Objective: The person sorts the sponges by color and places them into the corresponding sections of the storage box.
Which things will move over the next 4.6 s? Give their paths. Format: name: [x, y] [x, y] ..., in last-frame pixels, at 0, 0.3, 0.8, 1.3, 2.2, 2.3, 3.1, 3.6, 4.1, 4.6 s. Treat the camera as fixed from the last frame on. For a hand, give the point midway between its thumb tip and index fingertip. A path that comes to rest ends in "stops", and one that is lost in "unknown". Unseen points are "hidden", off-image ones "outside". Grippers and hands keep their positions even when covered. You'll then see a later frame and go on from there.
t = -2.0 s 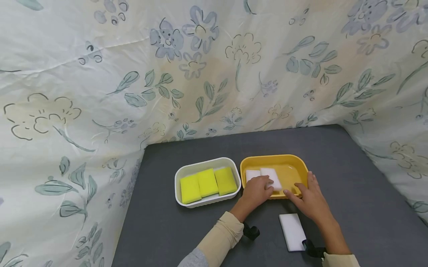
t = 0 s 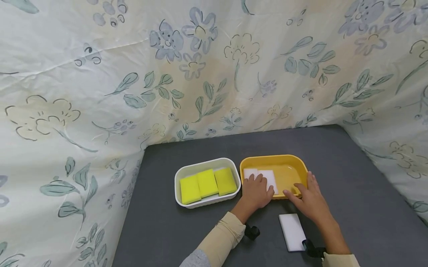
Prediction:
white sponge: [292, 232] [292, 232] [292, 232] [294, 232] [293, 234] [294, 236] [281, 195] [273, 176] [279, 179] [287, 180]
left hand: [271, 184] [270, 184] [276, 187] [296, 232] [293, 242] [292, 243] [279, 203] [274, 183] [280, 186] [286, 182]

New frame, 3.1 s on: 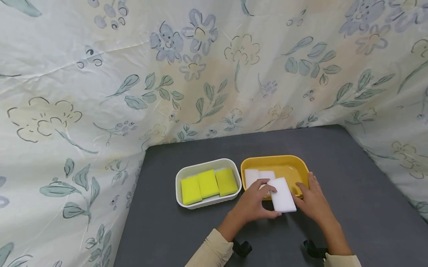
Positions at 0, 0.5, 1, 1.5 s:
white sponge: [282, 195] [274, 176] [280, 180] [288, 181]
left hand: [280, 204] [275, 184] [281, 186] [287, 182]

